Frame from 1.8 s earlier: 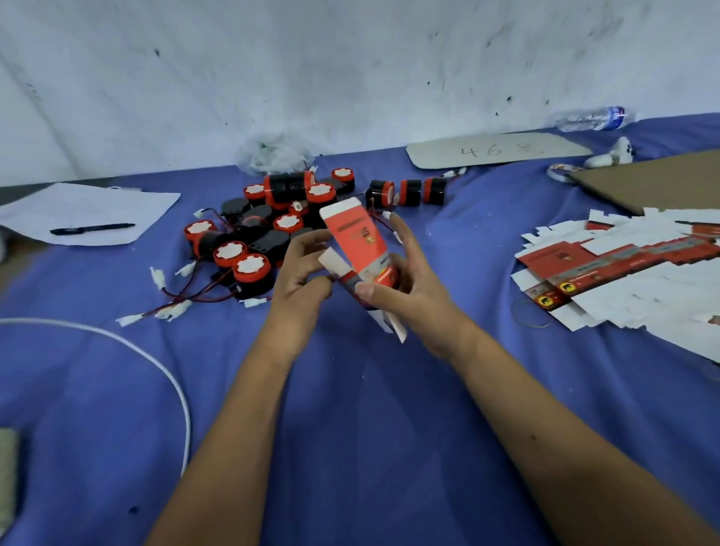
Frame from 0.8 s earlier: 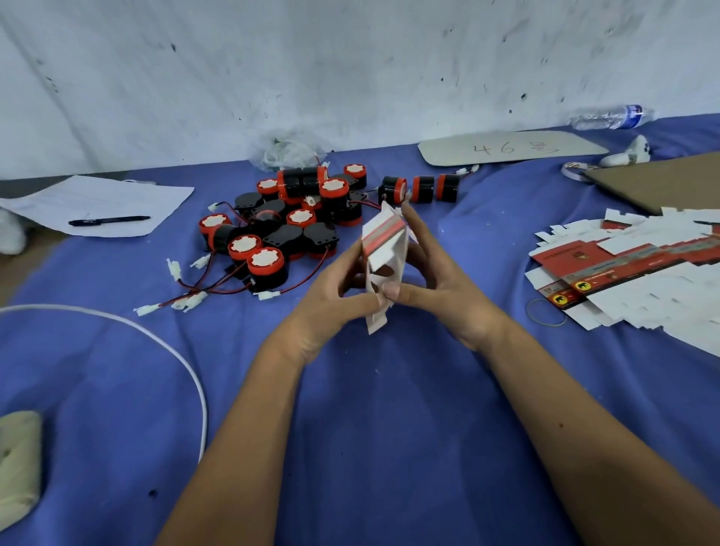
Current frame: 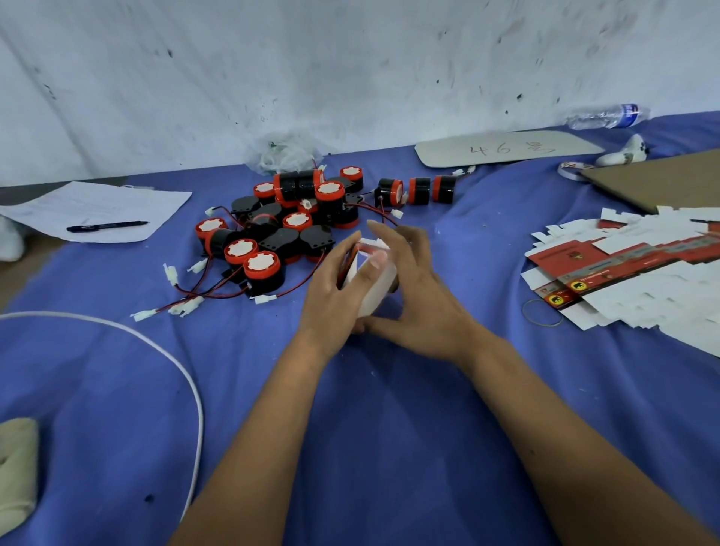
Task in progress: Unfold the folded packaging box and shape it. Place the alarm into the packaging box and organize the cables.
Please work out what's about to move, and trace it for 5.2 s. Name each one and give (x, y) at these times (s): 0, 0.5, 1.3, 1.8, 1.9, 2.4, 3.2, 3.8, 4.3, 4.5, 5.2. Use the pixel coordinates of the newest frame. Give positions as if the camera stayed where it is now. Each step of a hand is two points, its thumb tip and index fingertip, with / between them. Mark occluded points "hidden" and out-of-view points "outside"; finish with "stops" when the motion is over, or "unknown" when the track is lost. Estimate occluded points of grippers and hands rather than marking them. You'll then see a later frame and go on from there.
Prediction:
red and white packaging box: (369, 274) (365, 287) (375, 271) (367, 275) (372, 276) (368, 280) (378, 262) (392, 271) (390, 252) (338, 263) (158, 260)
red and black alarm with cable: (263, 271) (263, 271) (263, 271) (263, 271) (263, 271) (263, 271) (263, 271) (263, 271) (263, 271) (263, 271) (273, 255)
left hand: (381, 255)/(367, 233) (364, 250)/(368, 234) (368, 263)/(360, 237) (361, 255)/(372, 253) (363, 257)/(372, 252) (350, 244)/(354, 223) (367, 256)/(378, 230) (383, 300)/(370, 232) (366, 298)/(366, 238) (338, 249)/(332, 238) (134, 292)/(132, 281)
right hand: (355, 319)/(370, 228) (376, 275)/(377, 254) (394, 266)/(387, 227) (388, 262)/(370, 233) (387, 264)/(369, 237) (381, 279)/(356, 244) (384, 252)/(377, 236) (387, 266)/(383, 251) (383, 281)/(388, 252) (348, 303)/(331, 269) (247, 266)/(281, 251)

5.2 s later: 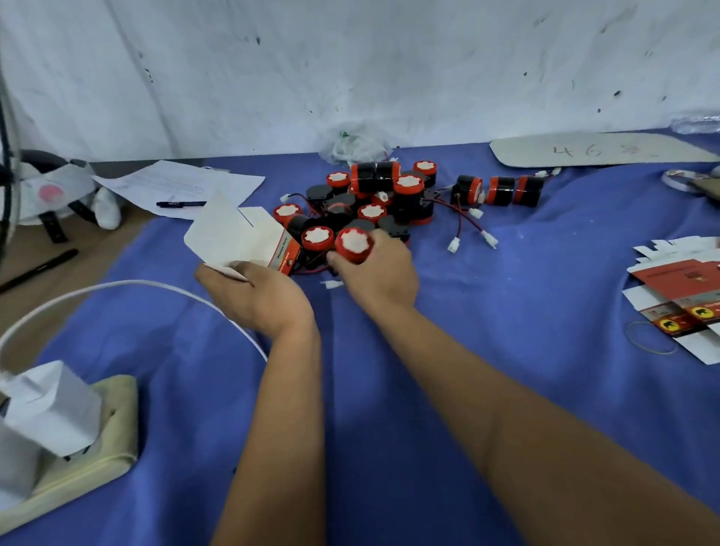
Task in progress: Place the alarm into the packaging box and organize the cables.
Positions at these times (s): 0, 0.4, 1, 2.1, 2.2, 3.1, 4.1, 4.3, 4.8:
red and white packaging box: (250, 241) (405, 253) (436, 298) (454, 282) (451, 280) (461, 283) (462, 267) stops
red and black alarm with cable: (354, 245) (498, 208) (452, 249) (449, 283) (449, 282) (461, 286) hidden hidden hidden
left hand: (228, 269)/(225, 258) (372, 256)/(384, 248) (422, 262)/(443, 264) (449, 272)/(442, 260) (452, 273)/(446, 260) (451, 288)/(454, 268) (436, 284)/(439, 280) (453, 287)/(443, 273) (455, 311)/(452, 274)
right hand: (328, 254)/(359, 242) (486, 198)/(473, 200) (438, 276)/(447, 221) (489, 257)/(496, 284) (480, 261)/(473, 272) (493, 250)/(490, 237) (425, 247)/(431, 283) (443, 258)/(439, 282) (448, 287)/(438, 290)

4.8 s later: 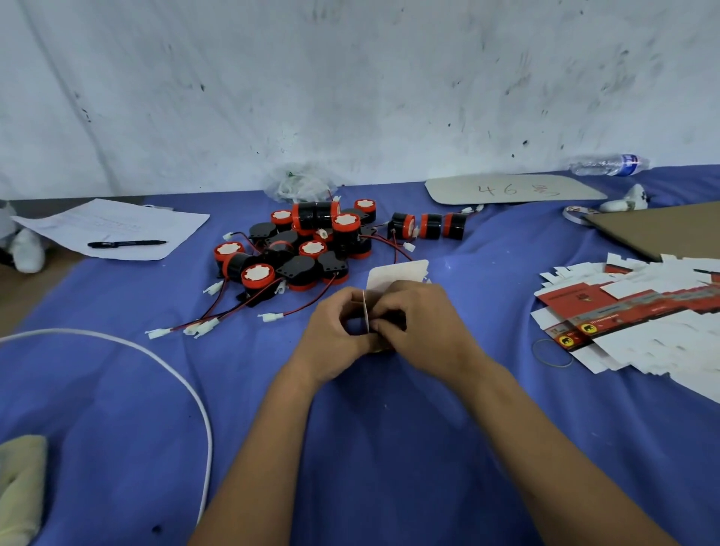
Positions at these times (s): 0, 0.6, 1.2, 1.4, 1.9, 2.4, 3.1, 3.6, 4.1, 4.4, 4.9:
red and white packaging box: (388, 302) (388, 306) (401, 318) (397, 319) (401, 319) (400, 330) (398, 330) (401, 328) (395, 324) (395, 324) (401, 328)
left hand: (386, 341)/(380, 306) (378, 337)/(388, 302) (389, 309)/(385, 289) (383, 307)/(381, 285) (390, 307)/(387, 293) (364, 322)/(384, 309) (391, 344)/(386, 317) (393, 347)/(384, 314) (397, 348)/(385, 305) (394, 342)/(377, 306) (385, 325)/(391, 317)
right hand: (376, 318)/(368, 322) (374, 329)/(379, 346) (432, 294)/(415, 288) (429, 295)/(413, 285) (425, 293)/(416, 294) (410, 322)/(408, 312) (396, 340)/(392, 308) (395, 344)/(393, 306) (410, 325)/(391, 300) (410, 323)/(389, 299) (423, 325)/(411, 314)

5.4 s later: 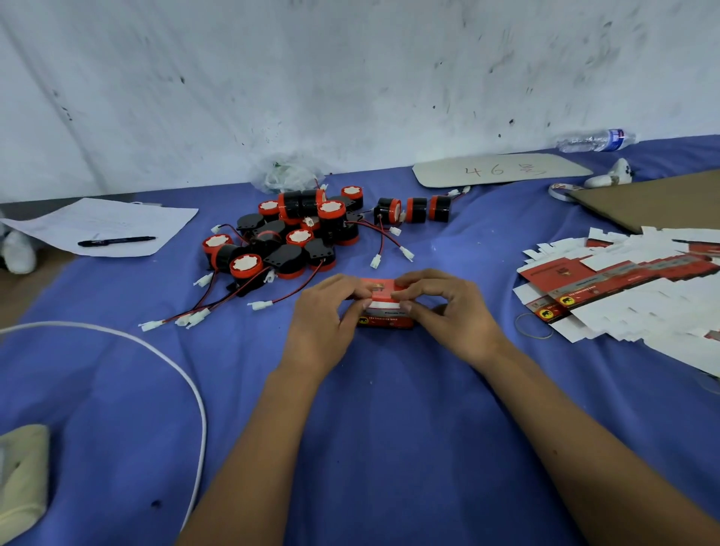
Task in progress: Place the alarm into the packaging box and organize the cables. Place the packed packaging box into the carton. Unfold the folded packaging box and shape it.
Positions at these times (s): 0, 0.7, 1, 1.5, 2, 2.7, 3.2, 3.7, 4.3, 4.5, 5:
red and white packaging box: (384, 304) (389, 303) (596, 280) outside hidden hidden hidden hidden hidden hidden hidden
red and white packaging box: (592, 279) (592, 279) (592, 279) (592, 279) (592, 279) (549, 275) (460, 244) (340, 267) (353, 285) (370, 301) (414, 274)
left hand: (365, 299)/(367, 299) (377, 314)/(373, 302) (581, 289)/(553, 275) outside outside (534, 233)/(528, 246) (491, 219)/(478, 200) (344, 250)/(342, 256) (358, 254)/(367, 258) (362, 245)/(393, 261) (384, 256)/(382, 247)
right hand: (404, 305)/(398, 300) (403, 318)/(402, 310) (630, 278)/(625, 269) outside outside (558, 286)/(631, 223) (506, 219)/(486, 234) (413, 225)/(430, 231) (365, 252)/(358, 223) (374, 296)/(389, 223) (406, 267)/(426, 251)

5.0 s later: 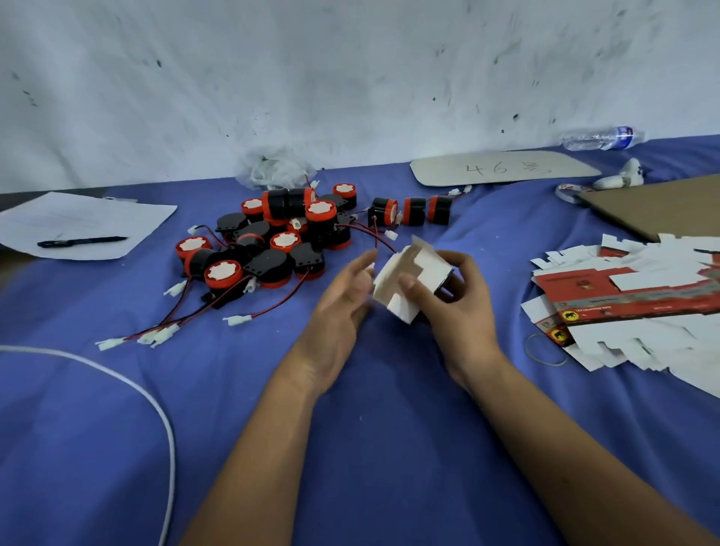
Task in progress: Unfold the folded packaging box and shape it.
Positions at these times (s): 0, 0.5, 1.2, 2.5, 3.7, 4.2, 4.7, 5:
red and white packaging box: (411, 279) (410, 282) (361, 282) (410, 292) (372, 289) (388, 276) (395, 281) (401, 289)
left hand: (377, 270)/(376, 256) (384, 295)/(395, 264) (355, 268)/(357, 264) (385, 275)/(399, 252) (361, 272)/(373, 244) (391, 273)/(393, 272) (377, 274)/(390, 251) (371, 285)/(390, 255)
right hand: (404, 282)/(426, 263) (410, 272)/(416, 258) (372, 298)/(371, 244) (437, 261)/(412, 260) (387, 283)/(387, 258) (398, 262)/(371, 262) (395, 263)/(370, 267) (408, 259)/(368, 265)

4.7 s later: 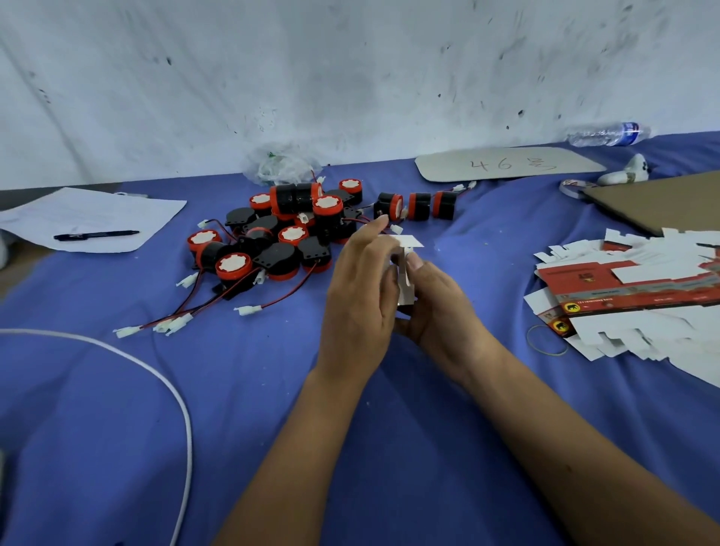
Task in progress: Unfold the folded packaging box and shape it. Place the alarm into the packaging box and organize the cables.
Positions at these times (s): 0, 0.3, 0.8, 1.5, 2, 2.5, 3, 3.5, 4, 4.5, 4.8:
red and white packaging box: (402, 270) (407, 277) (382, 270) (403, 277) (389, 275) (380, 272) (365, 276) (351, 292) (346, 303) (354, 291) (359, 291)
red and black alarm with cable: (444, 205) (444, 205) (444, 205) (444, 205) (444, 205) (444, 205) (442, 207) (410, 280) (358, 250) (359, 280) (357, 300)
left hand: (384, 265)/(396, 242) (377, 275)/(396, 246) (375, 264)/(385, 255) (389, 296)/(392, 232) (374, 264)/(371, 234) (359, 258)/(352, 265) (348, 266)/(334, 253) (312, 283)/(316, 276) (311, 273)/(320, 275) (325, 266)/(340, 275) (348, 294)/(342, 273)
right hand: (402, 253)/(377, 258) (414, 248)/(375, 255) (395, 263)/(364, 266) (399, 272)/(382, 255) (410, 260)/(384, 252) (398, 278)/(379, 273) (435, 234)/(436, 188) (400, 281)/(415, 262) (350, 280)/(361, 246) (366, 296)/(368, 271) (392, 290)/(392, 268)

